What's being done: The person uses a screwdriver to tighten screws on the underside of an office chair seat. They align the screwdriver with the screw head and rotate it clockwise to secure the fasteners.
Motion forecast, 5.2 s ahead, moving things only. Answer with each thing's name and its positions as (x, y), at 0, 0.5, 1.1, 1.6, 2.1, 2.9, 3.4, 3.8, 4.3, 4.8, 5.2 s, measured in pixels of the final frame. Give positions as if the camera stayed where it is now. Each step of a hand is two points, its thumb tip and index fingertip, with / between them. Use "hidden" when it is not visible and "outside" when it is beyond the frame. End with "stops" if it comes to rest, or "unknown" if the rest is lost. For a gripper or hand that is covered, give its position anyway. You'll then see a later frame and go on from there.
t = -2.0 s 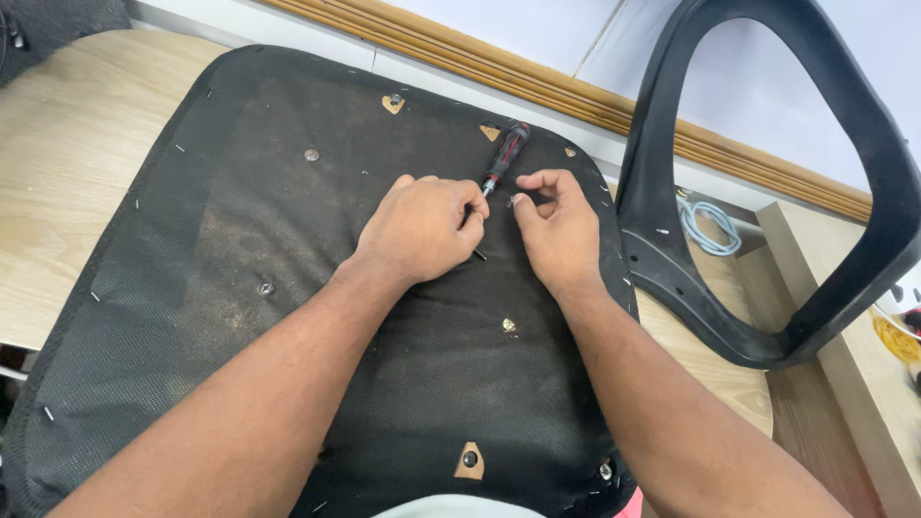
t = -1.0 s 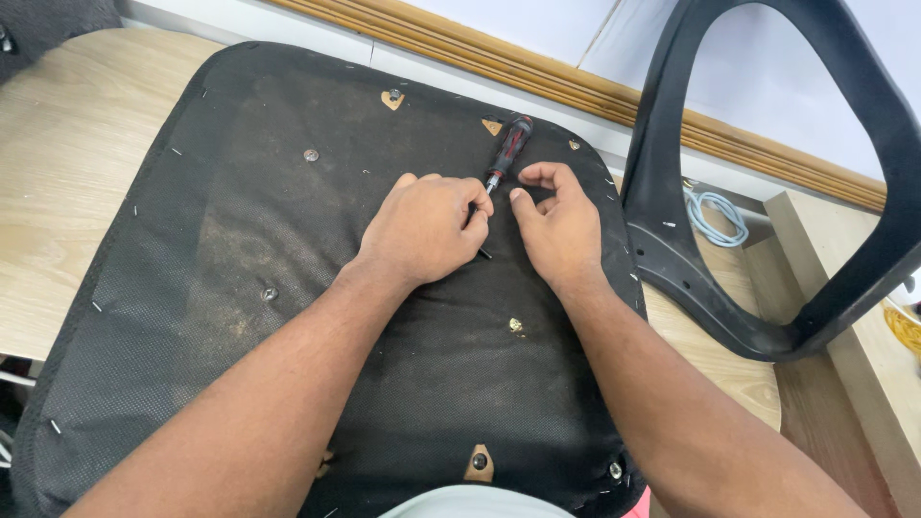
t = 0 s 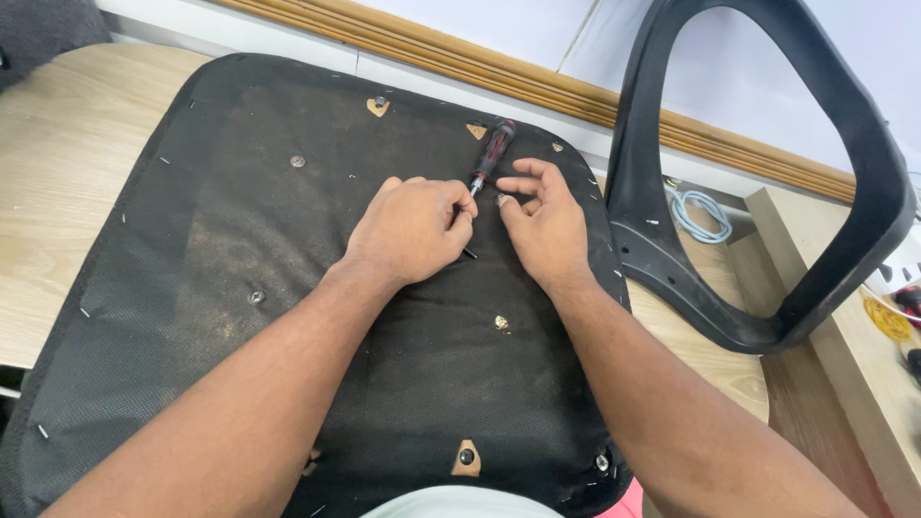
right hand: (503, 203)/(519, 168) (502, 201)/(525, 165) (503, 201)/(516, 170) (496, 201)/(517, 172) (496, 201)/(512, 175) (493, 199)/(509, 180) stops

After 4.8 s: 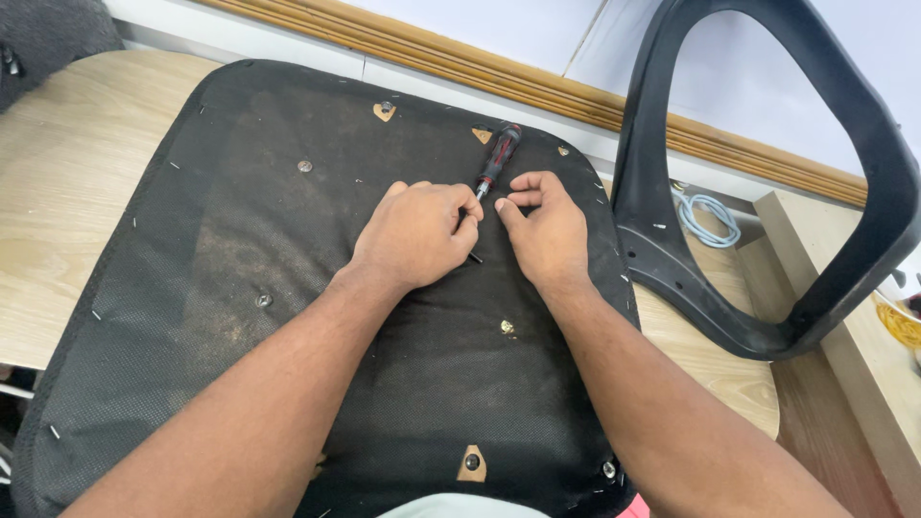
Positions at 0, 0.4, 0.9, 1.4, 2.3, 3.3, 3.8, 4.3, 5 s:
red and black screwdriver: (495, 163) (495, 162) (495, 163) (498, 160) (497, 166) (498, 169) (497, 170) (493, 171) (424, 144)
left hand: (470, 223)/(471, 221) (471, 221)/(471, 221) (474, 220)/(475, 217) (470, 220)/(472, 207) (470, 223)/(473, 212) (471, 225)/(472, 223) (470, 227)/(473, 225) (472, 223)/(473, 223) (473, 212)/(456, 171)

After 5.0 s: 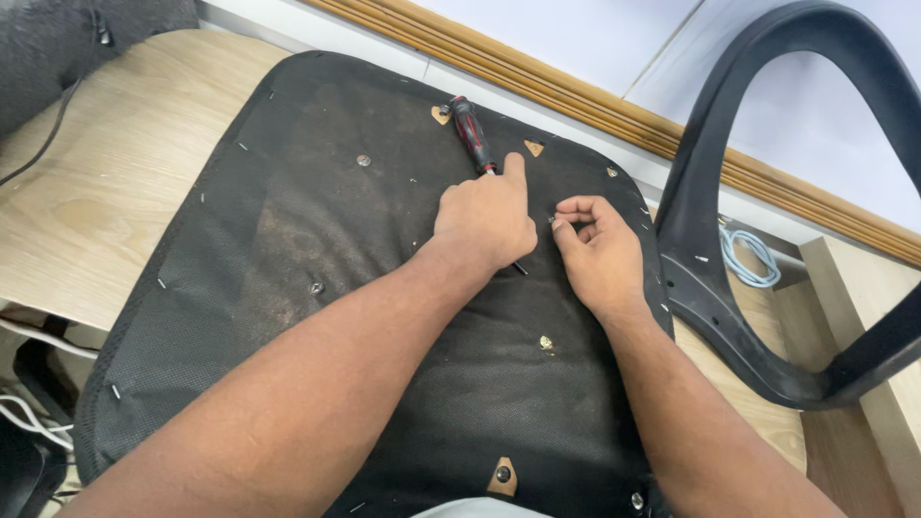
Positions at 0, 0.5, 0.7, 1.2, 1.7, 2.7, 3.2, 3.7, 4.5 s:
red and black screwdriver: (476, 150) (557, 166) (612, 188) (649, 171) (623, 157) (619, 147) (615, 132) (622, 134) (616, 145)
black screw: (520, 269) (520, 269) (531, 253) (556, 218) (556, 218) hidden hidden (554, 217) (558, 223)
left hand: (517, 221)/(505, 179) (537, 189)/(535, 172) (558, 217)/(562, 196) (559, 225)/(547, 218) (553, 221)/(546, 220) (556, 216)/(543, 219) (553, 215)/(545, 213) (553, 223)/(546, 216) (556, 230)/(548, 224)
right hand: (556, 224)/(562, 210) (572, 191)/(553, 209) (578, 190)/(564, 199) (597, 189)/(605, 171) (571, 194)/(566, 190) (564, 193)/(557, 189) (567, 189)/(560, 188) (581, 168)/(584, 157) (621, 70)/(624, 98)

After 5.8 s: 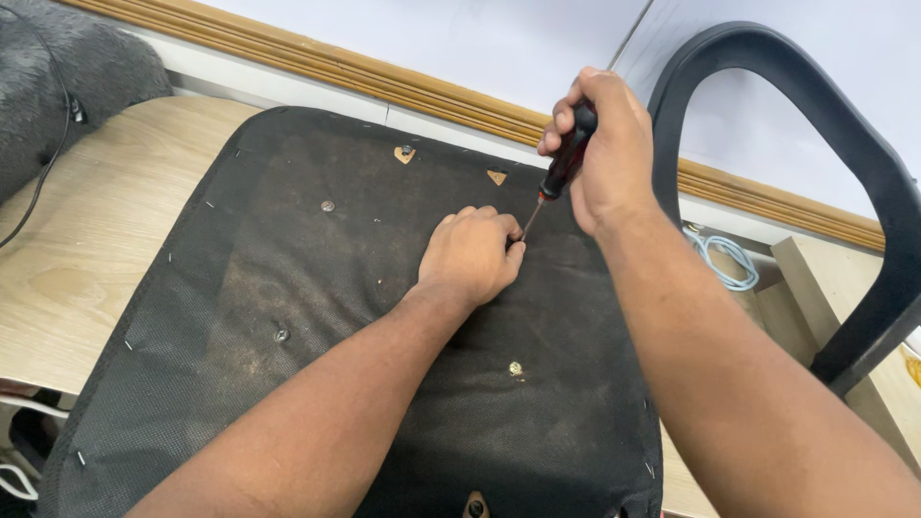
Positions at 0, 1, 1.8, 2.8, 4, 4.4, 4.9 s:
red and black screwdriver: (563, 163) (568, 165) (551, 156) (533, 155) (573, 156) (584, 152) (576, 160)
right hand: (592, 77)/(575, 104) (616, 73)/(588, 120) (567, 73)/(588, 115) (586, 93)/(555, 158) (588, 71)/(588, 107) (583, 66)/(592, 104) (545, 134)/(546, 169)

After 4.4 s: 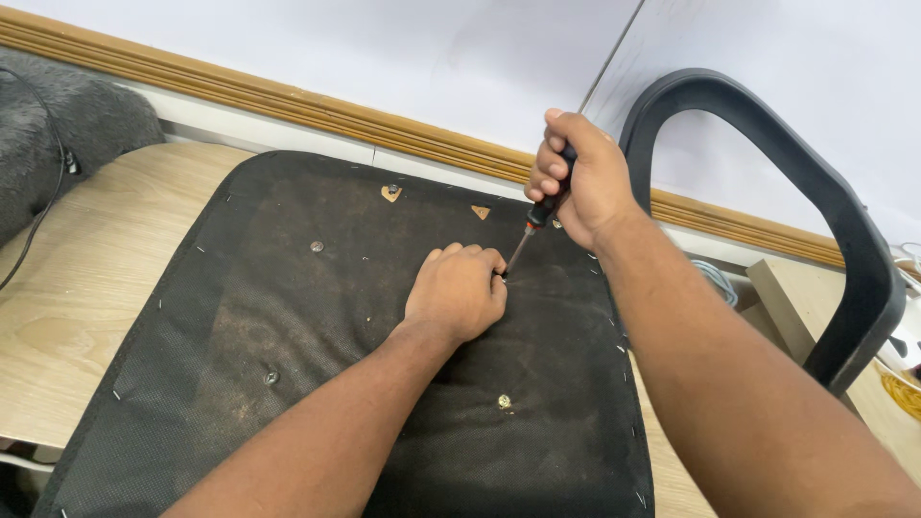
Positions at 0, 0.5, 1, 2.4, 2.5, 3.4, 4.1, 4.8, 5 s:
red and black screwdriver: (548, 199) (543, 205) (606, 252) (442, 233) (442, 233) (442, 233) (442, 233) (451, 247) (453, 247)
black screw: (502, 275) (500, 274) (493, 294) hidden hidden hidden hidden (475, 199) (471, 194)
left hand: (498, 280)/(496, 273) (506, 281)/(497, 274) (508, 303)/(498, 295) (478, 203)/(487, 184) (476, 192)/(485, 172) (472, 202)/(466, 206) (484, 199)/(486, 191) (487, 203)/(472, 209) (484, 202)/(469, 205)
right hand: (552, 108)/(562, 142) (521, 169)/(523, 202) (563, 243)/(545, 285) (482, 253)/(480, 254) (483, 245)/(481, 248) (485, 222)/(487, 233) (469, 239)/(476, 241) (503, 275)/(508, 274) (505, 275)/(510, 274)

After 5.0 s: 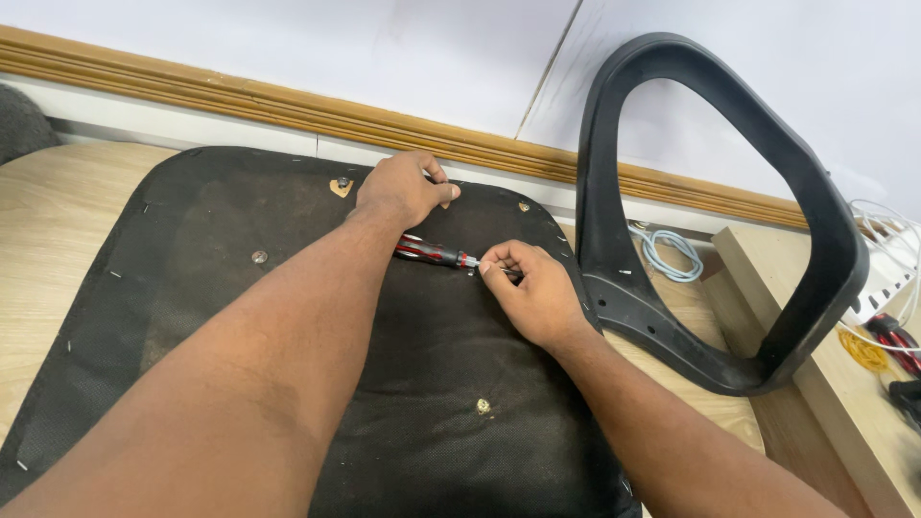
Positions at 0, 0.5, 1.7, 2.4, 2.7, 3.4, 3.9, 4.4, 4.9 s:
red and black screwdriver: (446, 256) (440, 249) (442, 252) (444, 251) (444, 250) (446, 253) (445, 255) (445, 238) (445, 238)
left hand: (455, 194)/(439, 198) (455, 192)/(442, 197) (455, 195)/(433, 177) (447, 194)/(433, 185) (453, 197)/(442, 175) (438, 201)/(439, 194) (440, 197)/(444, 190) (423, 200)/(424, 161) (433, 220)/(424, 185)
right hand: (486, 268)/(489, 266) (484, 239)/(486, 245) (482, 236)/(486, 241) (484, 235)/(486, 241) (483, 235)/(487, 241) (482, 236)/(486, 241) (482, 236)/(484, 243) (448, 206)/(454, 190) (439, 200)/(448, 195)

